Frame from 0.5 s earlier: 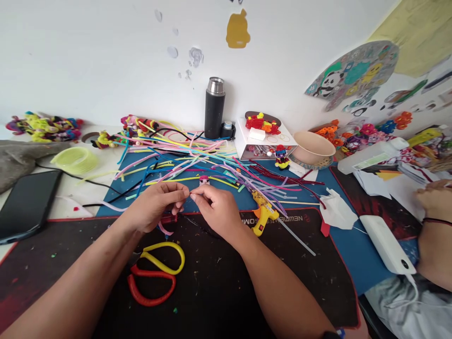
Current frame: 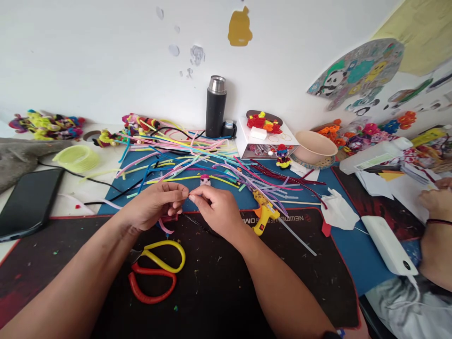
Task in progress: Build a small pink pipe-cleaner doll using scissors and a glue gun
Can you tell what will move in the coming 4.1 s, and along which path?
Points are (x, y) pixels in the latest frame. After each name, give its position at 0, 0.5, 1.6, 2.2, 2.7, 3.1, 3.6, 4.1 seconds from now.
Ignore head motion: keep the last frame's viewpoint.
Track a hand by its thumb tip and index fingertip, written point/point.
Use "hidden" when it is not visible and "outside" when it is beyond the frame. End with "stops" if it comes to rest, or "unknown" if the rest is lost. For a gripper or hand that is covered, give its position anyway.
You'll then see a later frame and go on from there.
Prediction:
left hand: (194, 195)/(177, 204) (193, 196)/(176, 202) (196, 195)/(181, 200) (195, 196)/(187, 198) (196, 192)/(189, 188) (197, 194)/(192, 193) (199, 193)/(190, 196) (197, 190)/(188, 194)
right hand: (191, 195)/(187, 199) (191, 196)/(187, 201) (192, 192)/(192, 197) (192, 194)/(193, 197) (193, 192)/(195, 196) stops

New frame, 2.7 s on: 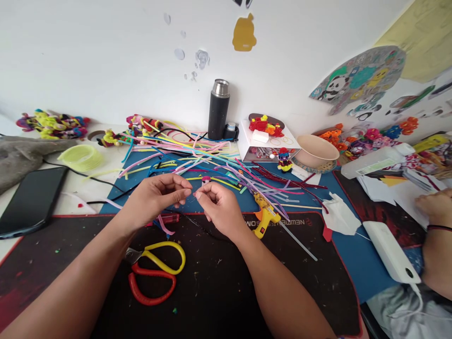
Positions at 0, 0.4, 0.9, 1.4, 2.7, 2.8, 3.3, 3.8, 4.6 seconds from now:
purple pipe cleaner: (273, 199) (273, 199) (273, 199) (273, 199) hidden hidden hidden hidden (284, 215)
left hand: (198, 193)/(191, 190) (199, 196)/(193, 195) (200, 194)/(192, 198) (199, 191)/(190, 195) (179, 180)/(176, 181) (178, 179)/(175, 180) (184, 180)/(182, 181) (191, 189)/(187, 189) (270, 194)/(269, 195)
right hand: (195, 193)/(196, 198) (196, 192)/(197, 197) (196, 194)/(196, 198) (196, 190)/(196, 195) (182, 231)/(179, 233) (183, 220)/(179, 222) (188, 223)/(187, 223) (248, 232)/(255, 219) (245, 237)/(247, 227)

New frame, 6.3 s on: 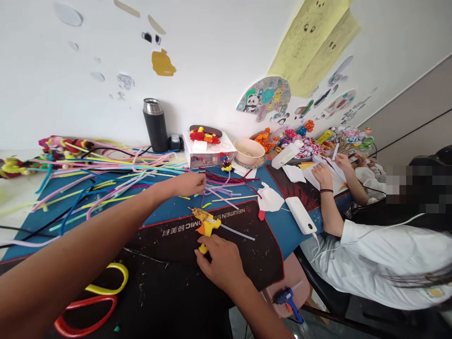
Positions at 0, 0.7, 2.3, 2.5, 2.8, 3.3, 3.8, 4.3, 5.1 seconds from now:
yellow hot glue gun: (208, 223) (206, 227) (206, 233) (204, 231) (200, 228) (202, 226) (195, 216) (180, 205) (174, 203)
left hand: (202, 189)/(202, 189) (206, 188)/(205, 190) (216, 181)/(213, 182) (193, 195)/(191, 196) (189, 256)/(183, 260) (203, 252)/(195, 257) (189, 259)/(186, 266) (142, 232)/(141, 237) (140, 191)/(138, 195)
right hand: (197, 251)/(197, 242) (198, 256)/(197, 249) (201, 266)/(197, 259) (199, 262)/(196, 255) (194, 258)/(192, 253) (198, 240)/(204, 238) (186, 232)/(192, 229) (170, 220)/(168, 213) (169, 207)/(166, 221)

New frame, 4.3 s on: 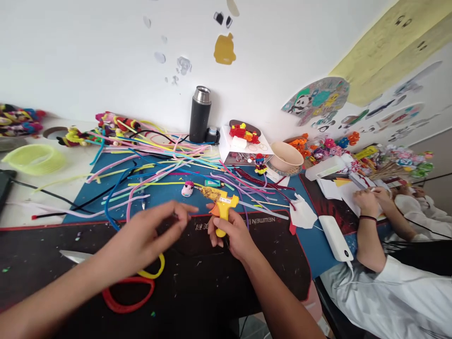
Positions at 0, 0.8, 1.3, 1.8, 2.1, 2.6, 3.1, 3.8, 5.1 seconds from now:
yellow hot glue gun: (223, 204) (214, 198) (213, 200) stops
left hand: (191, 227)/(186, 231) (181, 181)/(177, 184) (182, 185)/(180, 188) stops
right hand: (212, 218)/(206, 209) (209, 203)/(201, 215) (207, 209)/(203, 223) (205, 211)/(204, 226) (204, 211)/(206, 228) (203, 211)/(207, 229) stops

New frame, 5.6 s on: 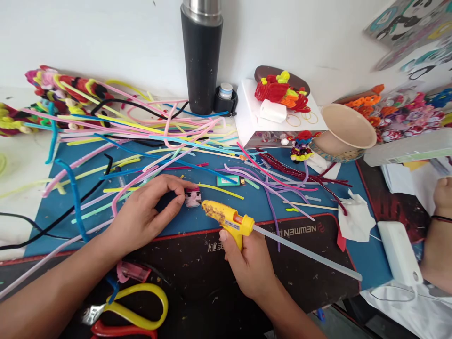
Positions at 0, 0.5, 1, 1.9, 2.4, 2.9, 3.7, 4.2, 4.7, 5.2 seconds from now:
yellow hot glue gun: (231, 221) (245, 230) (258, 234) (259, 230) stops
small pink pipe-cleaner doll head: (193, 197) (192, 198) (193, 201) (193, 201) (193, 201) (194, 196) (159, 206) (155, 200) (161, 205) (161, 205)
left hand: (184, 197)/(183, 200) (186, 198)/(183, 200) (173, 198)/(169, 195) outside (201, 338)/(192, 313) (193, 207)/(192, 177) (158, 218)/(159, 191) (153, 214)/(158, 186) (156, 216)/(163, 190) (157, 216)/(164, 191)
right hand: (220, 231)/(228, 253) (237, 238)/(227, 246) (251, 242)/(248, 258) (204, 314)/(207, 293) (197, 305)/(201, 294) (196, 293)/(202, 286) (163, 230)/(177, 223) (158, 218)/(168, 217) (161, 219)/(167, 218) (163, 218)/(169, 219)

